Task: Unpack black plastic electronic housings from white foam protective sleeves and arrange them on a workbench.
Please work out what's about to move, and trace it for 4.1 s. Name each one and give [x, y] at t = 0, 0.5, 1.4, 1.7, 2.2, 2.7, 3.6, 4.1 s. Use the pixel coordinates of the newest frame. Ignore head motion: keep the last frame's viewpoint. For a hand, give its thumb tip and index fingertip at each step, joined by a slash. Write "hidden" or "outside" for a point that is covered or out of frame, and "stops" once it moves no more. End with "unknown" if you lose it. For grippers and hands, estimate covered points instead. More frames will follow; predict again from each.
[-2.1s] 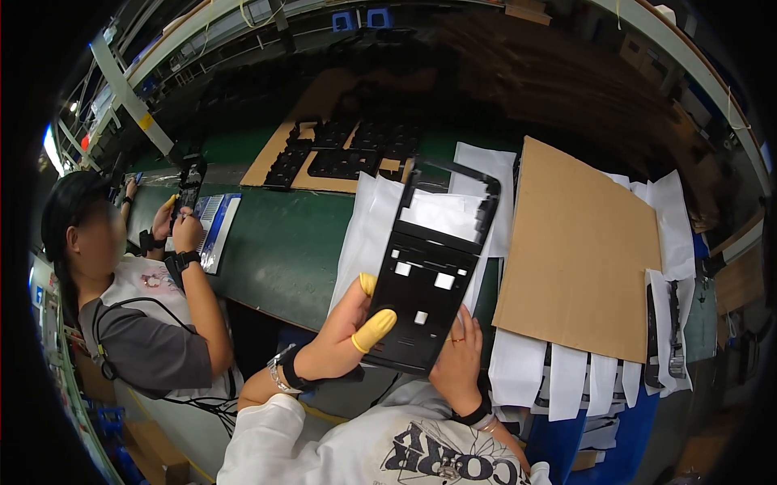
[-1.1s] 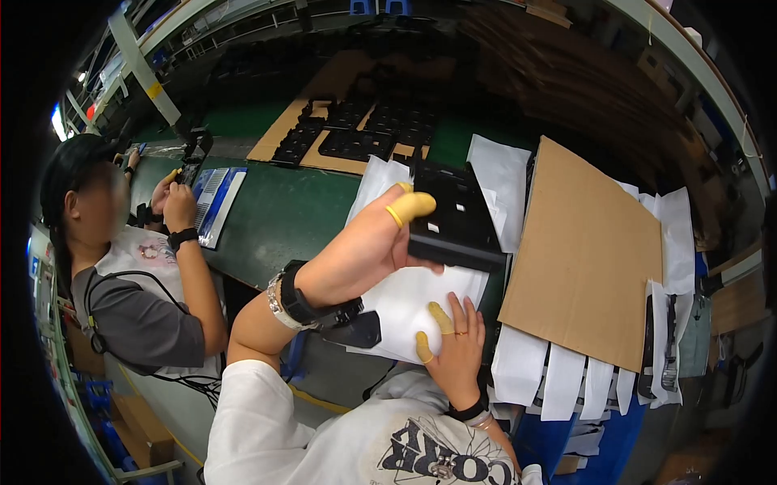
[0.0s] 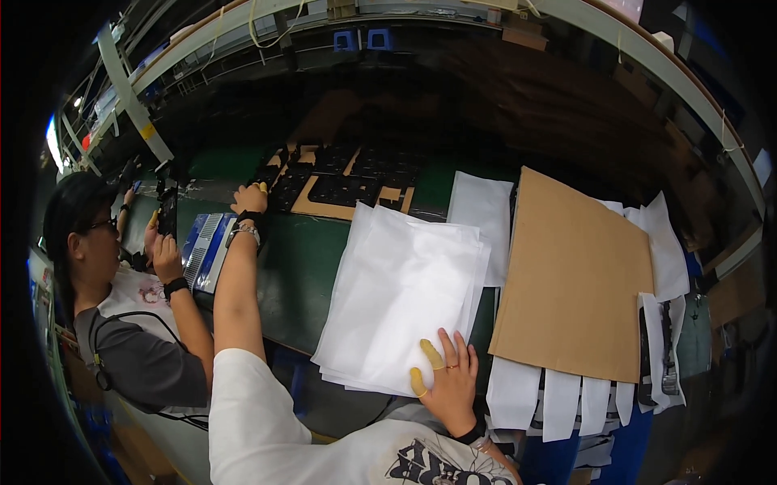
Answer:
black plastic housing: [270, 172] [256, 185] stops
black plastic housing: [669, 349] [669, 349] [597, 361] [518, 312] [428, 303] [377, 290] [475, 289] [460, 257]
white foam sleeve: [663, 352] [663, 352] [608, 349] [524, 351] [413, 302] [381, 293] stops
left hand: [262, 190]/[256, 187] [538, 269]/[547, 249] [561, 351]/[579, 326] [456, 338]/[445, 303] [399, 338]/[375, 308] [356, 321]/[339, 296] [429, 305]/[442, 267] [432, 289]/[444, 263]
right hand: [416, 371]/[426, 345] [404, 369]/[415, 340] [396, 369]/[406, 340] [403, 384]/[412, 356] [415, 369]/[435, 332] [417, 369]/[413, 351] [430, 372]/[427, 357] [427, 370]/[421, 350]

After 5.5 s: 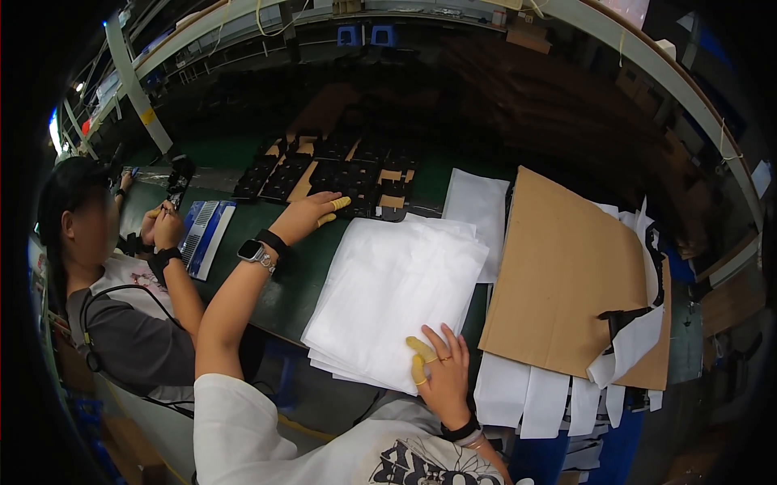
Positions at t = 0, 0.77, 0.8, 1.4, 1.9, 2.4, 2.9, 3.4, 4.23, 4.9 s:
black plastic housing: [626, 323] [626, 323] [626, 323] [626, 323] [626, 323] [626, 323] [626, 323] [626, 319] [427, 272] [394, 285]
white foam sleeve: [631, 346] [631, 346] [631, 346] [631, 346] [631, 346] [631, 346] [631, 346] [631, 344] [432, 306] [363, 292]
left hand: [328, 213]/[342, 200] outside/[580, 459] outside/[582, 466] outside/[591, 484] outside outside/[540, 429] [556, 384]/[576, 334] [615, 342]/[628, 306] [356, 272]/[373, 278] [357, 298]/[364, 271]
right hand: [417, 363]/[412, 344] [416, 363]/[413, 342] [416, 363]/[412, 343] [416, 361]/[411, 342] [416, 361]/[413, 341] [414, 360]/[411, 342] [407, 365]/[410, 340] [401, 356]/[403, 342] [409, 362]/[406, 342] [417, 365]/[424, 348]

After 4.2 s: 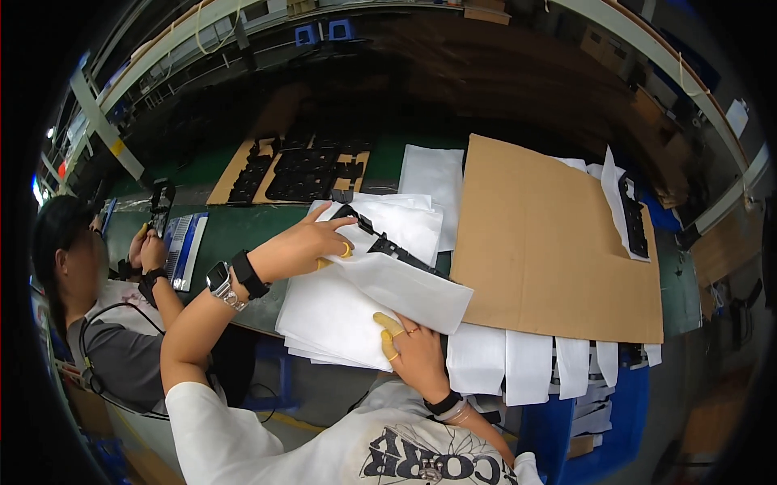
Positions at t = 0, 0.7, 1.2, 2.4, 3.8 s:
black plastic housing: [386, 249] [355, 266] [359, 264] [314, 230] [249, 241]
white foam sleeve: [395, 281] [325, 275] stops
left hand: [319, 259]/[335, 262] [322, 283]/[325, 256] [380, 316]/[346, 288] [252, 228]/[326, 200] [260, 251]/[244, 225]
right hand: [384, 341]/[379, 322] [391, 343]/[398, 326] [388, 346]/[391, 331] [401, 334]/[399, 319] [393, 339]/[393, 320]

